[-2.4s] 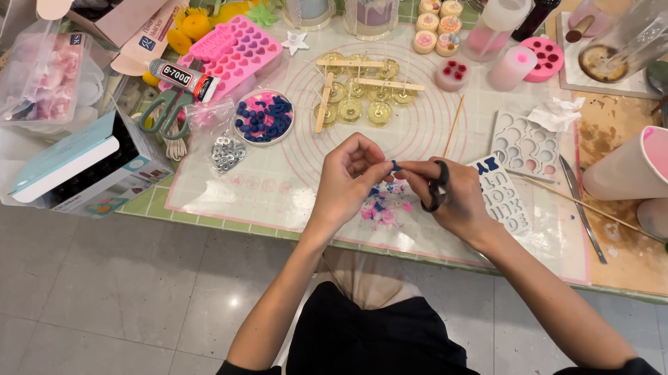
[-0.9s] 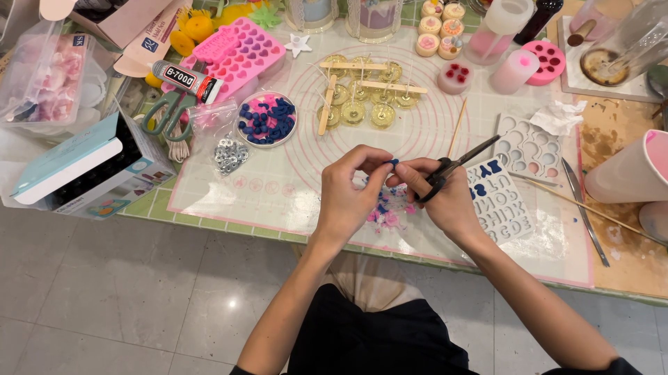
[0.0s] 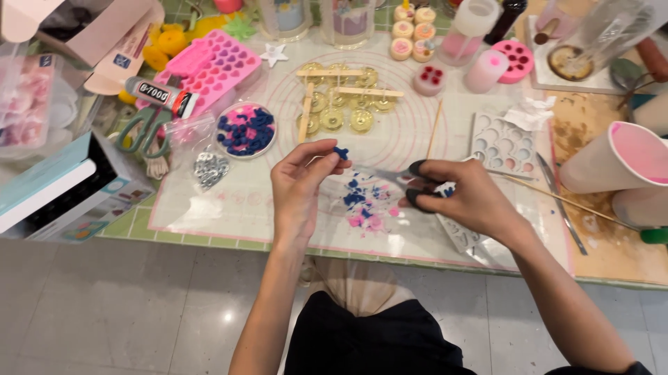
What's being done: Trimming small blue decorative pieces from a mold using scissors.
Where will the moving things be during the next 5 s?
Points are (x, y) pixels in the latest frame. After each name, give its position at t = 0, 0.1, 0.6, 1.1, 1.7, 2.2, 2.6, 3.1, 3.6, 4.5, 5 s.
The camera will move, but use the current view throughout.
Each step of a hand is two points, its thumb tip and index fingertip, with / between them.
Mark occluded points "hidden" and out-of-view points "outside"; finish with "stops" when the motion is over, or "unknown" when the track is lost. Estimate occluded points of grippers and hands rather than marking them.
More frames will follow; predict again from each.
black-handled scissors: (402, 179) (411, 176) (399, 206) (400, 204) (401, 201) (405, 203) (409, 202) (409, 199) (380, 192) (389, 185) (415, 176)
small blue letter X: (341, 153) (342, 152) (358, 147) (367, 156) (367, 158) (358, 165) (359, 173) (356, 172) (363, 183) (373, 164) (369, 164)
left hand: (333, 158)/(334, 143) (334, 157)/(334, 141) (350, 152)/(350, 136) (359, 157)/(355, 148) (361, 159)/(355, 152) (351, 163)/(349, 151) (353, 170)/(352, 157) (351, 169)/(349, 158) (357, 181)/(356, 164) (373, 170)/(369, 162) (364, 168)/(375, 153)
right hand: (414, 198)/(414, 182) (417, 196)/(411, 189) (396, 228)/(402, 236) (391, 225)/(411, 234) (389, 224)/(416, 235) (395, 228)/(424, 233) (403, 230)/(440, 226) (403, 227)/(442, 225) (386, 202)/(384, 190) (389, 190)/(391, 174) (392, 199)/(392, 201)

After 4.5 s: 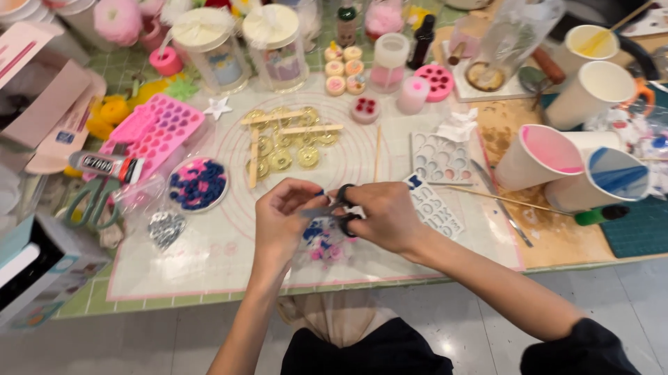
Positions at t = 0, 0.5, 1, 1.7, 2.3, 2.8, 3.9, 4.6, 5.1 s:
black-handled scissors: (338, 210) (363, 198) (355, 223) (357, 222) (358, 222) (360, 205) (358, 192) (355, 181) (393, 187)
small blue letter X: (322, 194) (314, 195) (306, 193) (308, 195) (305, 202) (304, 208) (302, 207) hidden hidden
left hand: (323, 199)/(318, 192) (310, 199)/(318, 184) (300, 194)/(295, 177) (302, 197)/(297, 181) (298, 200)/(305, 192) (298, 203)/(297, 195) (294, 203)/(289, 198) (310, 221)/(311, 212) (200, 160)/(199, 151)
right hand: (339, 215)/(338, 200) (345, 223)/(347, 225) (349, 248)/(374, 254) (349, 246)/(384, 253) (352, 247)/(385, 246) (351, 227)/(360, 226) (339, 202)/(334, 192) (337, 201)/(330, 210) (375, 205)/(373, 202)

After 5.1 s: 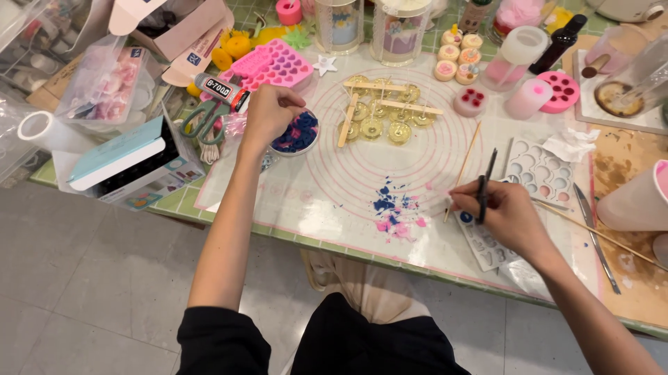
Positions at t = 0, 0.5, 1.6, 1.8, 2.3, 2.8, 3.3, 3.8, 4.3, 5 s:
black-handled scissors: (484, 187) (543, 199) (564, 184) (558, 185) (521, 178) (465, 186) (446, 215) (447, 217) (448, 218) (452, 214)
small blue letter Z: (503, 181) (503, 181) (508, 184) (501, 177) (471, 186) (426, 166) (414, 164) (417, 166) (416, 168) (415, 178)
left hand: (298, 110)/(299, 101) (334, 112)/(340, 106) (501, 190)/(501, 181) (489, 177)/(490, 176) (460, 184)/(462, 187) (416, 170)/(421, 164) (404, 166)/(409, 160) (409, 169)/(413, 164) (406, 171)/(411, 166) (408, 173)/(412, 171)
right hand: (459, 200)/(455, 197) (518, 204)/(524, 190) (519, 202)/(516, 177) (520, 199)/(519, 180) (476, 190)/(470, 198) (433, 198)/(427, 207) (436, 236)/(452, 250) (432, 235)/(455, 253) (430, 235)/(461, 255) (436, 241)/(487, 243)

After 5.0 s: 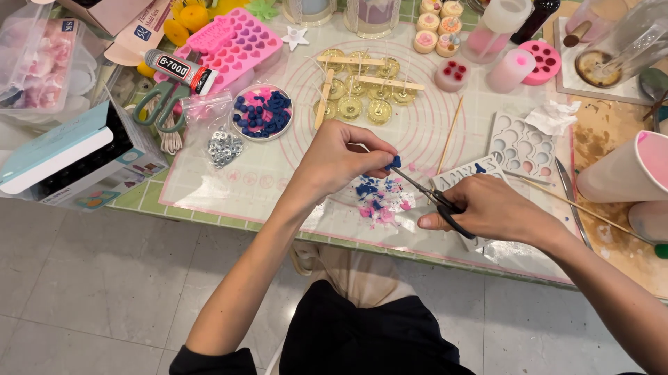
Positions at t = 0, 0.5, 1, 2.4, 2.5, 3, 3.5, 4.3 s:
black-handled scissors: (434, 197) (434, 197) (434, 193) (438, 143) (438, 143) (438, 147) (413, 194) (421, 197)
small blue letter Z: (396, 162) (393, 166) (386, 156) (392, 149) (391, 150) (392, 147) (378, 143) (383, 151)
left hand: (388, 157)/(392, 154) (387, 160)/(390, 158) (378, 154)/(382, 149) (384, 149)/(386, 139) (383, 149)/(386, 144) (385, 156)/(389, 151) (365, 144)/(371, 146) (373, 152)/(375, 157)
right hand: (418, 226)/(469, 225) (422, 226)/(461, 225) (420, 216)/(454, 224) (403, 148)/(393, 167) (400, 151)/(390, 169) (400, 152)/(388, 167) (407, 211)/(418, 233) (409, 217)/(439, 237)

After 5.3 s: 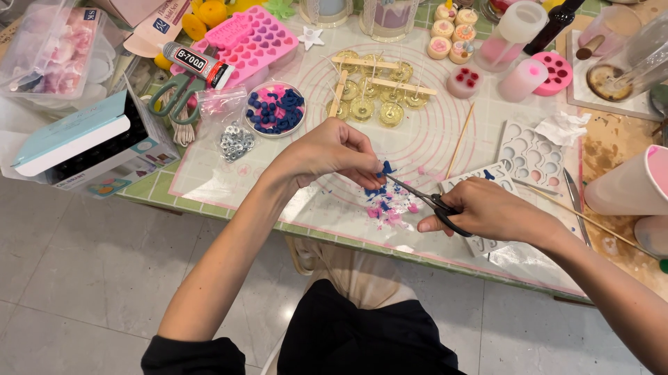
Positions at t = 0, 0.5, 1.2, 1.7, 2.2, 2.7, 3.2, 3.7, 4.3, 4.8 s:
black-handled scissors: (430, 201) (426, 174) (402, 198) (431, 180) (423, 194) (423, 195) (424, 196) (421, 194) (428, 176) (414, 193)
small blue letter Z: (386, 168) (390, 176) (387, 186) (393, 184) (395, 183) (396, 184) (396, 184) (393, 181) (384, 162) (377, 154)
left hand: (377, 165)/(375, 169) (380, 172)/(379, 179) (379, 182)/(380, 190) (383, 184)/(385, 189) (387, 182)/(389, 190) (386, 182)/(388, 191) (386, 182)/(389, 191) (383, 180)/(386, 187) (375, 168)/(377, 169) (366, 156)/(370, 157)
right hand: (417, 230)/(461, 234) (403, 191)/(406, 177) (403, 205)/(406, 195) (403, 195)/(399, 190) (404, 193)/(405, 181) (403, 194)/(410, 192) (402, 195)/(403, 184) (402, 195)/(399, 177) (398, 196)/(403, 202) (399, 222)/(439, 222)

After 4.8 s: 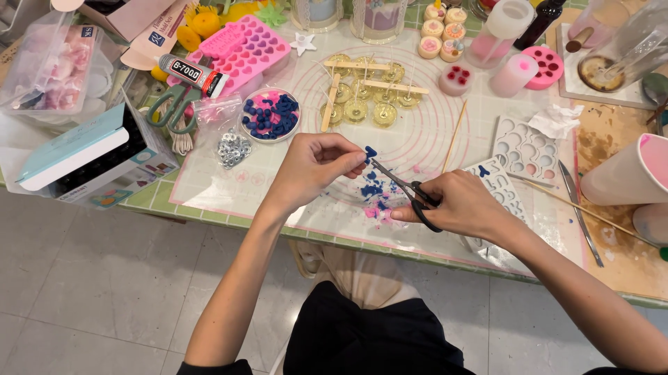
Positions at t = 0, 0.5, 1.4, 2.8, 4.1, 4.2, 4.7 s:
black-handled scissors: (410, 191) (413, 192) (436, 191) (513, 194) (505, 168) (499, 163) (432, 200)
small blue letter Y: (483, 171) (483, 171) (483, 171) (494, 174) (444, 168) (438, 169) (415, 152)
left hand: (360, 157)/(363, 157) (364, 162)/(367, 163) (265, 120)/(260, 119) (478, 169)/(478, 167) (433, 169)/(437, 158) (430, 172)/(434, 159) (401, 152)/(406, 144)
right hand: (396, 220)/(437, 218) (401, 219)/(443, 221) (424, 211)/(451, 213) (491, 190)/(493, 183) (457, 171)/(449, 168) (451, 168)/(443, 171) (421, 214)/(424, 239)

